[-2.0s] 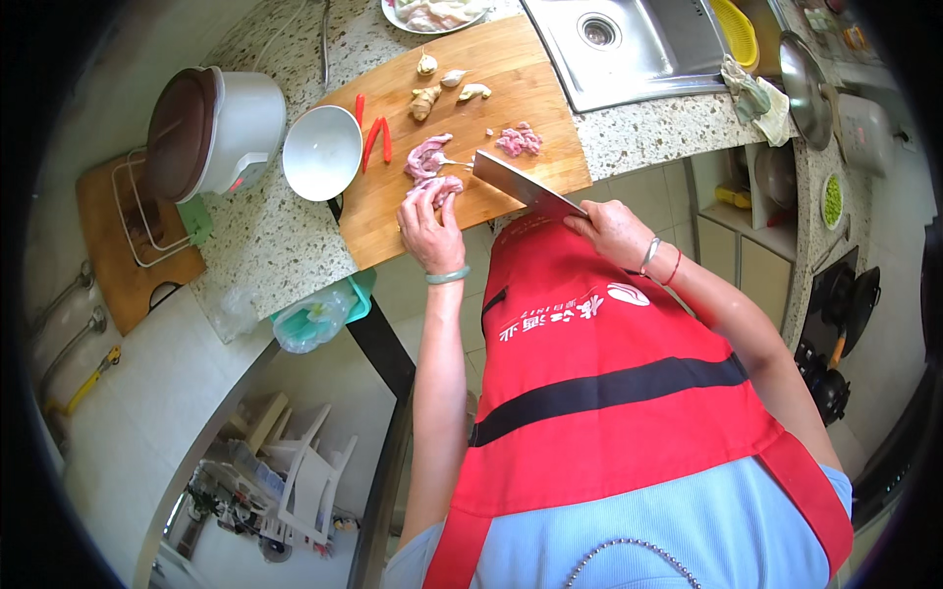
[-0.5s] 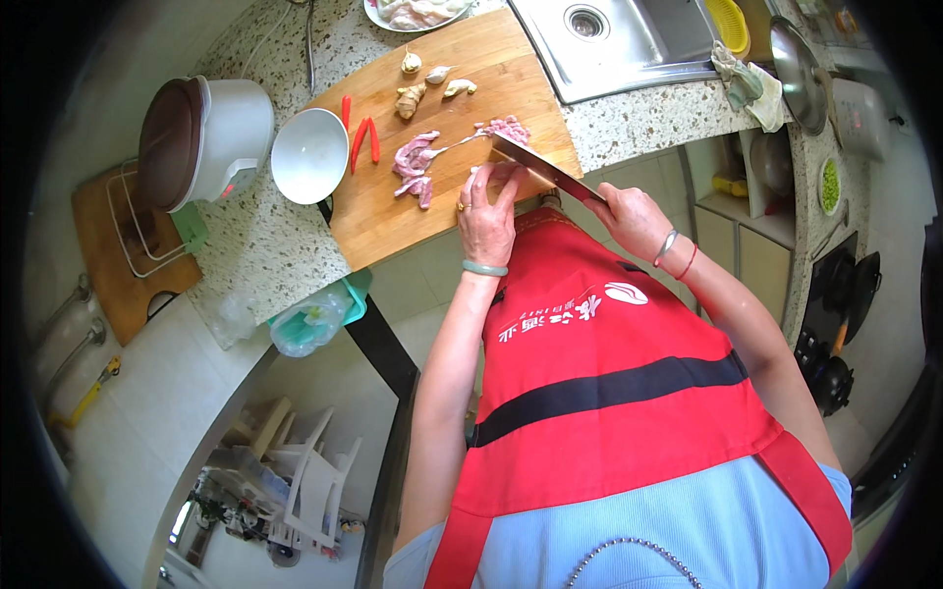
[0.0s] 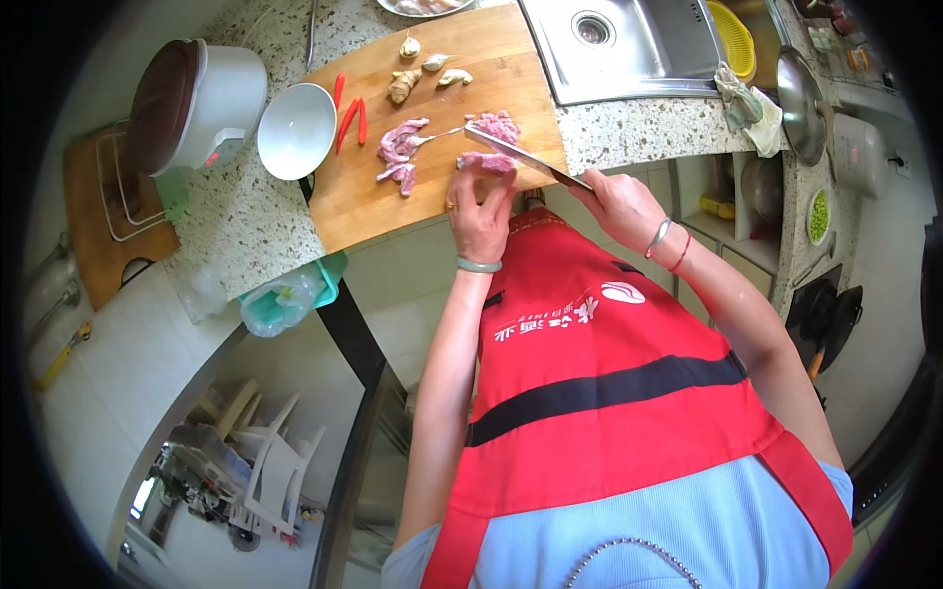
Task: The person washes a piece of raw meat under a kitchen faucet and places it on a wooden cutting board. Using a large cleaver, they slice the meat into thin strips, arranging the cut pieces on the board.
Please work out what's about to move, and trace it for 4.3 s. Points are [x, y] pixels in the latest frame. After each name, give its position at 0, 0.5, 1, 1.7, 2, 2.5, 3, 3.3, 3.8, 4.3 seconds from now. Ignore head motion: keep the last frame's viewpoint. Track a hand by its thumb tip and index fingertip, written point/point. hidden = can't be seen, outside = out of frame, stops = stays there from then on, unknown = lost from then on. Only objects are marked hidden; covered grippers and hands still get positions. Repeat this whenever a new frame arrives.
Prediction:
steel cleaver: [519, 155] [519, 166] [467, 148] [513, 164] [511, 165] [503, 154] [505, 153] [504, 159] [517, 158] [513, 164]
small strip of raw pink meat: [407, 181] [407, 181] [407, 181] [407, 181] [407, 181] [407, 181] [407, 181] [402, 186] [475, 163] [479, 172]
left hand: [508, 189]/[510, 175] [496, 169]/[493, 169] [498, 173]/[498, 170] [491, 175]/[490, 173] [486, 182]/[490, 175] [491, 174]/[490, 171] [419, 185]/[413, 184] [417, 182]/[402, 185] [473, 172]/[471, 162] [483, 200]/[496, 176]
right hand: [574, 192]/[594, 192] [576, 192]/[595, 190] [524, 172]/[544, 171] [567, 194]/[585, 193] [564, 194]/[583, 196] [548, 181]/[564, 184] [559, 187]/[578, 189] [555, 191]/[575, 194] [563, 199]/[576, 206] [564, 203]/[579, 205]

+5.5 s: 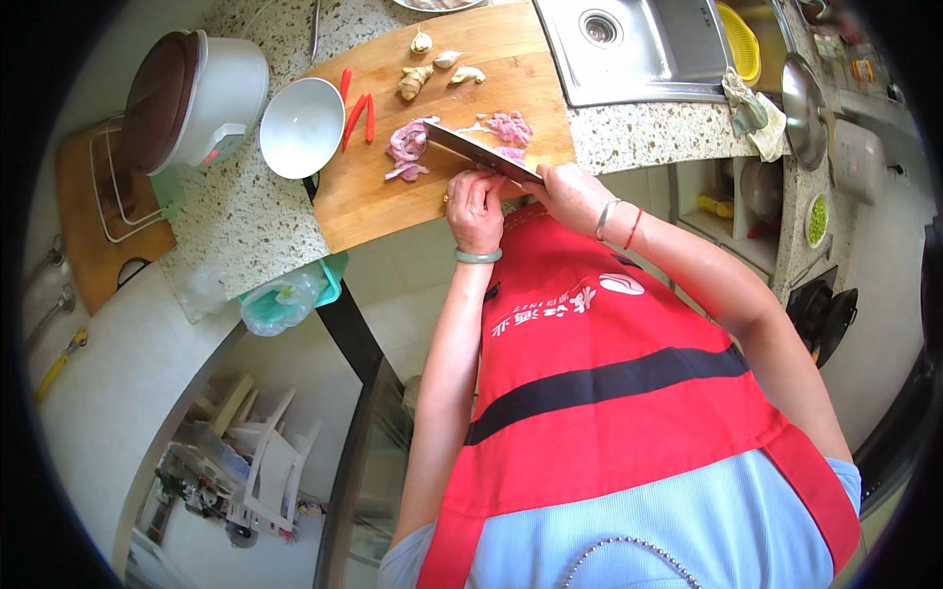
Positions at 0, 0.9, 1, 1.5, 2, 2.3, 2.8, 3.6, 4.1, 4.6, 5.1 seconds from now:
steel cleaver: [476, 152] [504, 165] [500, 163] [504, 127] [540, 137] [530, 147] [532, 146] [493, 139] [514, 152] [520, 159] [504, 148]
piece of raw pink meat: [508, 155] [508, 155] [508, 155] [502, 164] [518, 161] [492, 165] [491, 170] [487, 156] stops
left hand: [496, 183]/[496, 181] [488, 182]/[489, 181] [489, 182]/[490, 181] [489, 185]/[488, 174] [509, 175]/[513, 164] [489, 158]/[481, 152] [498, 170]/[476, 152] [490, 149]/[485, 146] stops
right hand: [530, 188]/[548, 191] [551, 205]/[567, 210] [543, 202]/[559, 207] [549, 176]/[564, 188] [584, 183]/[595, 188] [578, 192]/[589, 196] [575, 193]/[587, 196] [547, 181]/[564, 188] [564, 196]/[580, 198] [565, 205]/[582, 209] [556, 187]/[567, 187]

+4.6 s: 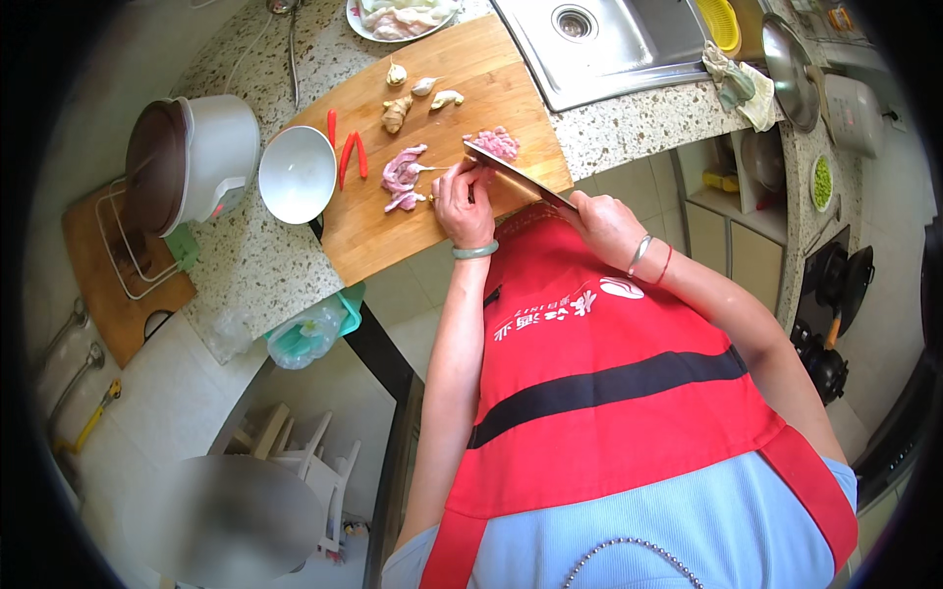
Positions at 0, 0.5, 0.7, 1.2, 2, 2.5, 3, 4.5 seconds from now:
steel cleaver: [513, 172] [496, 164] [513, 164] [490, 175] [510, 175] [467, 162] [525, 168] [509, 175]
right hand: [562, 212]/[580, 213] [551, 194]/[563, 192] [562, 208]/[574, 202] [558, 207]/[562, 204] [562, 209]/[579, 210] [535, 194]/[541, 190] [572, 210]/[591, 213] [562, 213]/[580, 214]

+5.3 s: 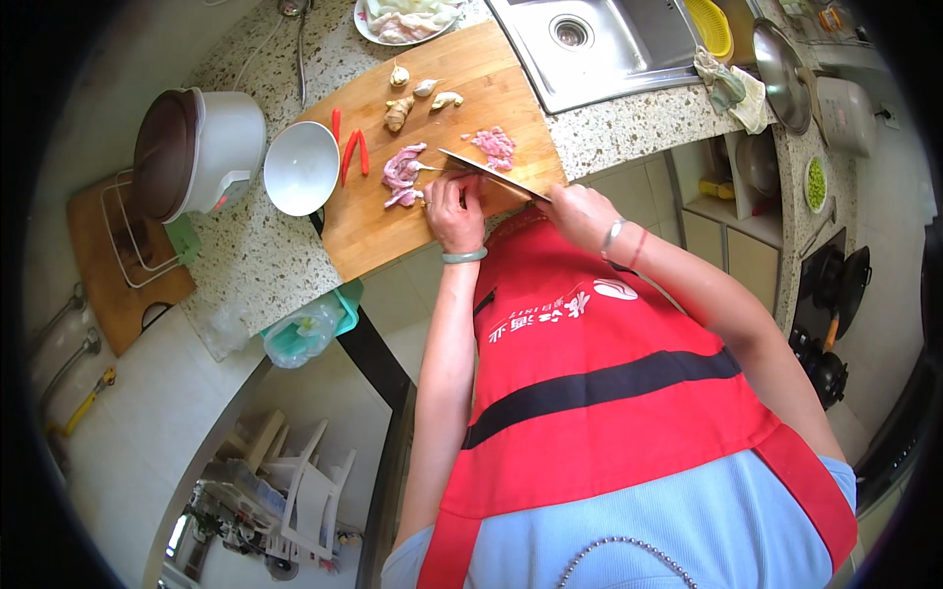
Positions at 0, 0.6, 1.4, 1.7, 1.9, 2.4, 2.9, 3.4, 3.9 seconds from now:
steel cleaver: [491, 174] [522, 165] [503, 181] [502, 186] [495, 180] [515, 181] [500, 184] [459, 166] [506, 170]
right hand: [543, 206]/[560, 209] [566, 202]/[580, 204] [555, 216]/[574, 216] [552, 220]/[573, 217] [543, 213]/[563, 212] [564, 212]/[582, 211] [551, 219]/[570, 214] [508, 198]/[529, 195] [557, 211]/[576, 210]

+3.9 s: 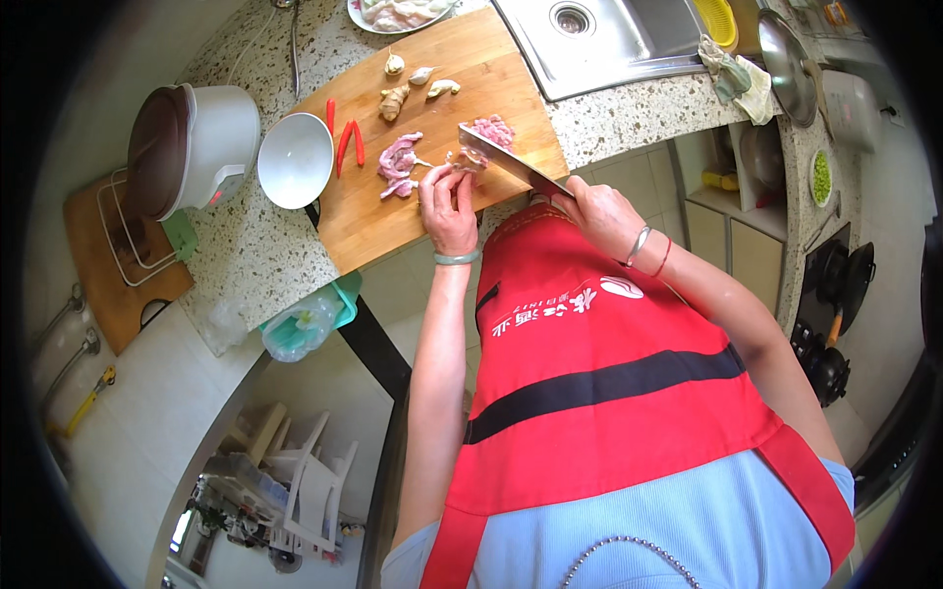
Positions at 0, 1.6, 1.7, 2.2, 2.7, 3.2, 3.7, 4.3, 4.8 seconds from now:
steel cleaver: [505, 159] [506, 155] [507, 153] [502, 161] [495, 166] [497, 160] [500, 170] [469, 155] [512, 164]
right hand: [558, 201]/[577, 199] [561, 188]/[577, 186] [562, 189]/[578, 187] [556, 194]/[574, 189] [549, 194]/[571, 196] [543, 189]/[562, 189] [557, 199]/[576, 197] [520, 185]/[539, 187] [563, 192]/[582, 193]

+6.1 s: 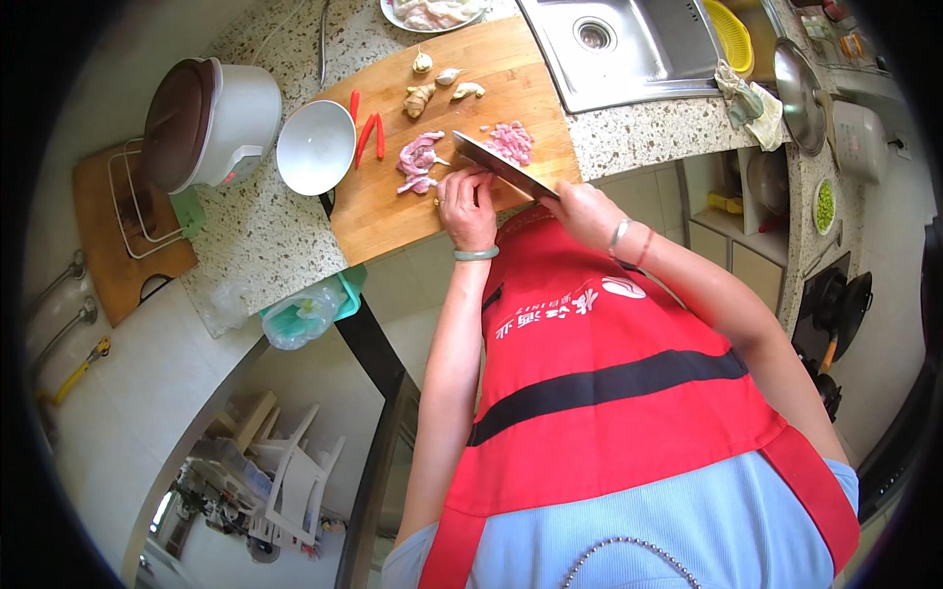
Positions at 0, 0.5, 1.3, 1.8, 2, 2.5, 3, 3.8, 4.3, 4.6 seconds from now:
steel cleaver: [500, 165] [519, 165] [486, 168] [523, 165] [511, 174] [495, 177] [514, 179] [509, 181] [525, 183] [512, 178]
right hand: [543, 202]/[564, 205] [570, 205]/[587, 204] [534, 203]/[550, 196] [574, 206]/[591, 201] [564, 212]/[581, 207] [542, 211]/[560, 206] [563, 206]/[579, 200] [557, 214]/[575, 208] [575, 210]/[591, 205] [563, 216]/[581, 210]

